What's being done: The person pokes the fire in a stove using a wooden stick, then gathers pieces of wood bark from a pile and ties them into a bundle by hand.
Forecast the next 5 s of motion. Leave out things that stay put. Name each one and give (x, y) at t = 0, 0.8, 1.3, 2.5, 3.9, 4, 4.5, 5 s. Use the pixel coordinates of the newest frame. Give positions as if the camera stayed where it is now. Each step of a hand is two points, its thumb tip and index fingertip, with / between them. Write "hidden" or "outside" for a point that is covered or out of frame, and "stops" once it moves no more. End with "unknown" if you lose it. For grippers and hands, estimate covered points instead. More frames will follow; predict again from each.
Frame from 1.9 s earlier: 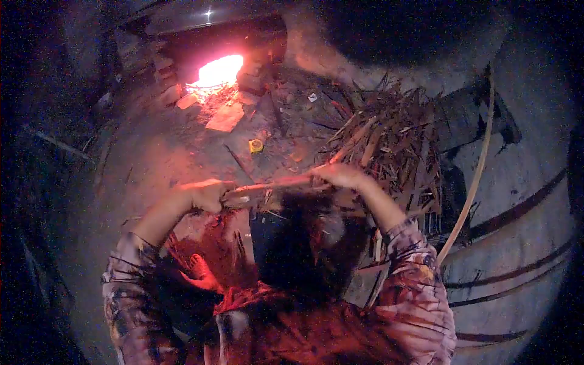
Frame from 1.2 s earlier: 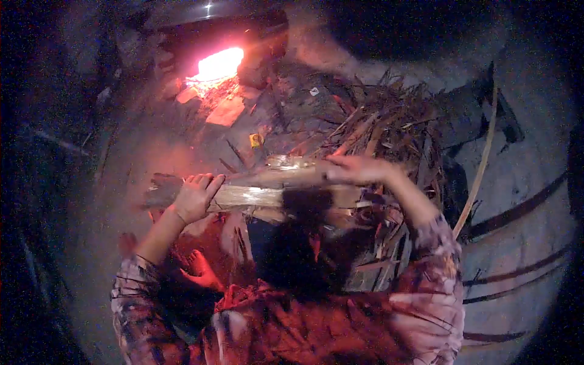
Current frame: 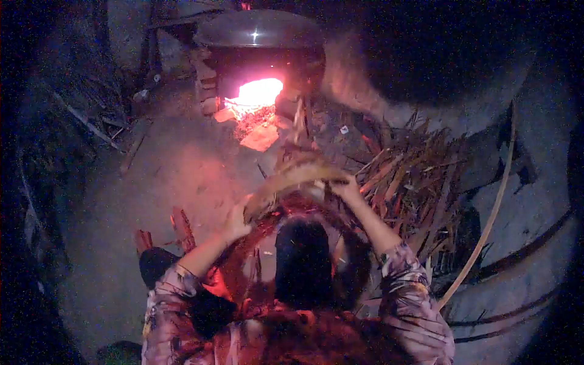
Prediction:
bundle of bark pieces: (292, 181) (262, 169) (262, 181) (223, 166) (254, 155) (251, 156) (255, 165) (263, 165)
thin bark strip: hidden hidden (209, 129) (233, 63) (210, 116) (210, 123) (210, 136) (205, 126)
left hand: (264, 215)/(262, 201) (260, 199)/(242, 161) (267, 200)/(261, 173) (226, 178)/(229, 169) (251, 184)/(240, 156) (250, 187)/(241, 160) (259, 193)/(251, 168) (253, 198)/(239, 169)
right hand: (329, 181)/(328, 174) (271, 190)/(272, 193) (263, 172)/(261, 177) (240, 190)/(235, 195) (258, 154)/(246, 157) (254, 157)/(243, 160) (252, 166)/(244, 166) (321, 104)/(318, 103)

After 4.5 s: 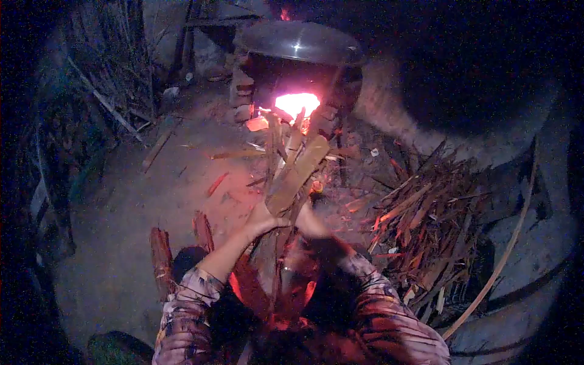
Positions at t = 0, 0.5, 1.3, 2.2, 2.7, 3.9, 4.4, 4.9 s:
bundle of bark pieces: (288, 192) (297, 193) (303, 197) (249, 188) (262, 177) (344, 222) (370, 199) (275, 171)
thin bark strip: (242, 154) (238, 143) (367, 117) (318, 199) (332, 148) hidden hidden (370, 170)
left hand: (290, 223)/(284, 194) (283, 227)/(271, 194) (290, 246)/(285, 212) (237, 177)/(242, 170) (268, 203)/(268, 189) (314, 272)/(318, 237) (330, 242)/(326, 209) (275, 201)/(280, 185)
right hand: (285, 192)/(276, 190) (368, 136)/(363, 133) (375, 113)/(373, 114) (331, 179)/(326, 188) (332, 165)/(328, 165) (325, 197)/(318, 194) (300, 220)/(296, 216) (395, 151)/(393, 146)

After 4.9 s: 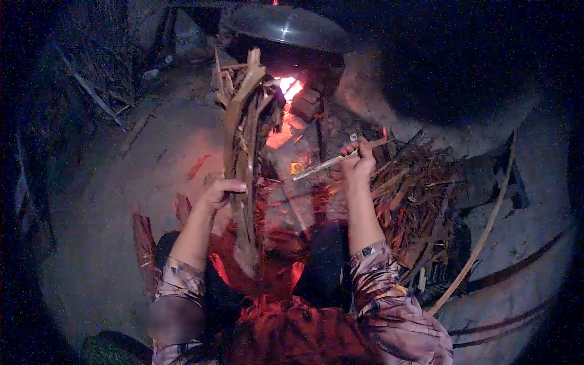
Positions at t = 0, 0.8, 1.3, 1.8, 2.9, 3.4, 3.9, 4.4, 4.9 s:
bundle of bark pieces: (243, 160) (271, 179) (247, 186) (238, 191) (253, 196) (238, 181) (236, 184) (245, 164) (253, 179)
long flat bark strip: hidden (419, 185) (403, 191) (395, 200) (434, 224) (342, 176) (328, 169) (314, 183) (248, 139)
left hand: (241, 186)/(247, 172) (262, 203)/(269, 192) (237, 203)/(242, 201) (226, 203)/(230, 203) (243, 212)/(248, 207) (240, 208)/(245, 194) (238, 211)/(241, 182) (234, 179)/(224, 152) (249, 182)/(251, 168)
right hand: (362, 143)/(360, 138) (324, 145)/(324, 142) (390, 199)/(399, 200) (406, 223)/(404, 216) (378, 217)/(374, 215) (266, 197)/(262, 197) (262, 196)/(259, 194) (273, 182)/(275, 173) (259, 158)/(265, 152)

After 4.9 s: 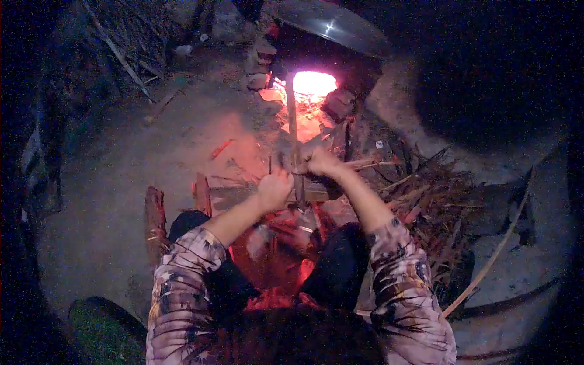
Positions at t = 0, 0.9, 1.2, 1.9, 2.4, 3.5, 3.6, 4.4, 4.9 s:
bundle of bark pieces: (287, 190) (300, 215) (284, 185) (257, 187) (263, 162) (269, 161) (267, 161) (270, 154) (273, 161)
long flat bark strip: (295, 151) (297, 198) (310, 205) (278, 166) (263, 162) (273, 151) (272, 149) (280, 155) (274, 144)
left hand: (282, 192)/(286, 178) (286, 226)/(302, 200) (281, 199)/(269, 166) (253, 180)/(263, 176) (271, 173)/(257, 150) (272, 172)/(267, 161) (275, 171)/(267, 157) (286, 168)/(259, 143) (276, 166)/(270, 152)
right hand: (299, 169)/(305, 162) (298, 187)/(297, 189) (357, 193)/(345, 190) (319, 179)/(315, 174) (275, 188)/(274, 174) (291, 177)/(291, 178) (288, 175)/(288, 178) (291, 172)/(290, 177) (306, 176)/(323, 154)

